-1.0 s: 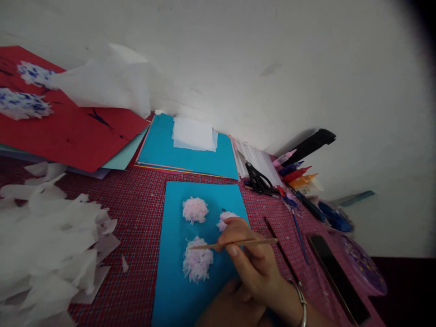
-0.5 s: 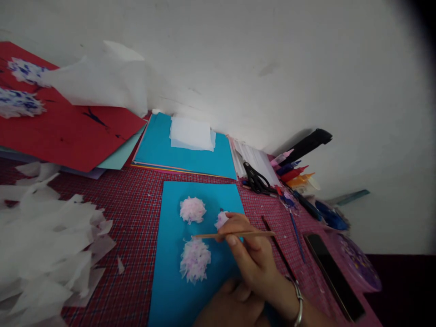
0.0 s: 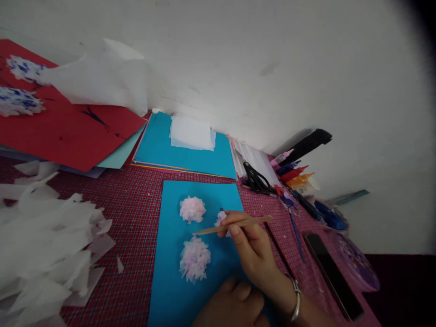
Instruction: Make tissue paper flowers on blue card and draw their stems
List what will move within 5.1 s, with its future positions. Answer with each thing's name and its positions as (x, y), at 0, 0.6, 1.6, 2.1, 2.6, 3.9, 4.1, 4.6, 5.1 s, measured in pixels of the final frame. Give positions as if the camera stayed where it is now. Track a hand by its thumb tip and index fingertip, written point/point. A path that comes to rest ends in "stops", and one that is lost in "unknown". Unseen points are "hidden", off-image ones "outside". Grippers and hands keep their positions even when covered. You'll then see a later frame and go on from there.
pointed wooden stick: (233, 226) (232, 222) (225, 227) (229, 227) (225, 229) (251, 229) (231, 266) (235, 266) (224, 228)
left hand: (270, 319)/(257, 318) (270, 317)/(252, 322) (272, 317)/(251, 322) (271, 317)/(252, 323) (272, 317)/(252, 323) outside outside outside/(256, 324) outside/(252, 320)
right hand: (231, 227)/(221, 226) (232, 220)/(222, 223) (225, 226)/(216, 231) (227, 224)/(220, 230) (223, 229)/(215, 236) (241, 234)/(236, 241) (227, 270)/(227, 290) (229, 265)/(221, 277) (222, 231)/(207, 227)

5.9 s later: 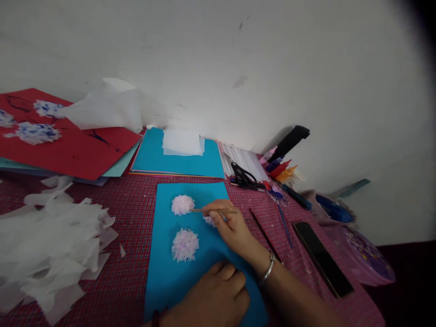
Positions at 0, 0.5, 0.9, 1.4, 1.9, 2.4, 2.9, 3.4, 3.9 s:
pointed wooden stick: (215, 211) (223, 206) (216, 208) (230, 232) (245, 233) (218, 232) (220, 234) (220, 229) (279, 215)
right hand: (210, 212)/(201, 212) (220, 203)/(211, 212) (210, 209)/(202, 211) (225, 233)/(216, 237) (241, 227)/(232, 233) (219, 238)/(206, 230) (219, 235)/(206, 233) (214, 230)/(202, 232) (283, 209)/(272, 213)

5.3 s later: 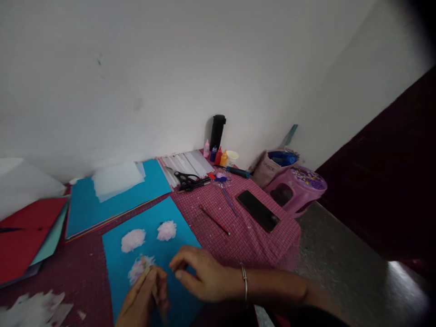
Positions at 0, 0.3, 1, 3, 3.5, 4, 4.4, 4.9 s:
pointed wooden stick: (155, 295) (161, 279) (113, 251) hidden (121, 234) (125, 232) stops
black-handled scissors: (184, 178) (184, 178) (181, 178) (156, 221) (155, 224) (161, 220) stops
left hand: (159, 268)/(167, 281) (167, 276)/(172, 290) (112, 240)/(129, 250) unknown
right hand: (175, 277)/(164, 270) (173, 243)/(165, 244) (183, 180)/(182, 175) (161, 232)/(150, 210) (162, 232)/(150, 212) (164, 240)/(155, 214) (167, 234)/(159, 211) (168, 231)/(160, 211)

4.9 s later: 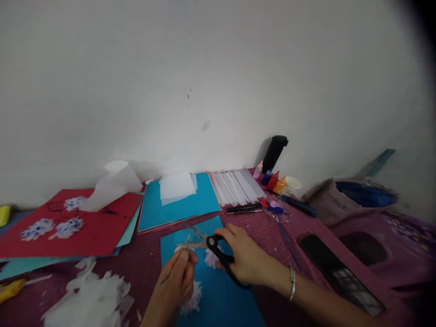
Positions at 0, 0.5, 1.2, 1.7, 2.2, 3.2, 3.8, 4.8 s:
pointed wooden stick: (186, 249) (186, 251) (186, 254) (188, 254) (190, 254) (184, 275) (185, 273) (177, 281)
black-handled scissors: (216, 245) (215, 243) (221, 241) (217, 251) (217, 253) (219, 242) (222, 243) (222, 194)
right hand: (221, 261)/(214, 234) (219, 259)/(213, 234) (223, 259)/(217, 234) (222, 270)/(215, 243) (223, 267)/(215, 241) (222, 260)/(217, 237) (226, 262)/(220, 238) (228, 205)/(226, 192)

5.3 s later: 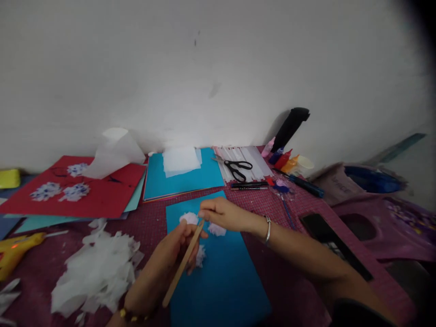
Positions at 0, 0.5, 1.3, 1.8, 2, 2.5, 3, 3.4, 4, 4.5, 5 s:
pointed wooden stick: (184, 262) (194, 216) (190, 189) (186, 192) (173, 189) (183, 192) (158, 197) (184, 196) (185, 198) (183, 194) (173, 199)
left hand: (189, 221)/(202, 237) (193, 220)/(199, 220) (189, 186)/(192, 186) (183, 184)/(184, 200) (177, 184)/(176, 197) (188, 190)/(187, 192) (177, 193)/(177, 197) (199, 197)/(201, 196) (201, 202)/(202, 198) (196, 198)/(196, 196) (192, 200)/(193, 197)
right hand: (196, 216)/(209, 223) (225, 204)/(226, 217) (227, 192)/(228, 201) (226, 194)/(229, 206) (230, 192)/(229, 196) (223, 204)/(220, 207) (229, 203)/(227, 208) (233, 212)/(225, 219) (226, 212)/(228, 215) (226, 214)/(219, 212) (225, 207)/(222, 207)

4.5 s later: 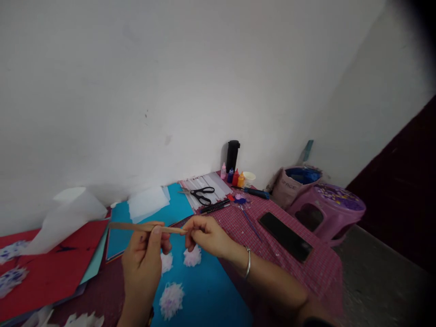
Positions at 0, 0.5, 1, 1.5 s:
pointed wooden stick: (148, 228) (137, 231) (145, 231) (143, 237)

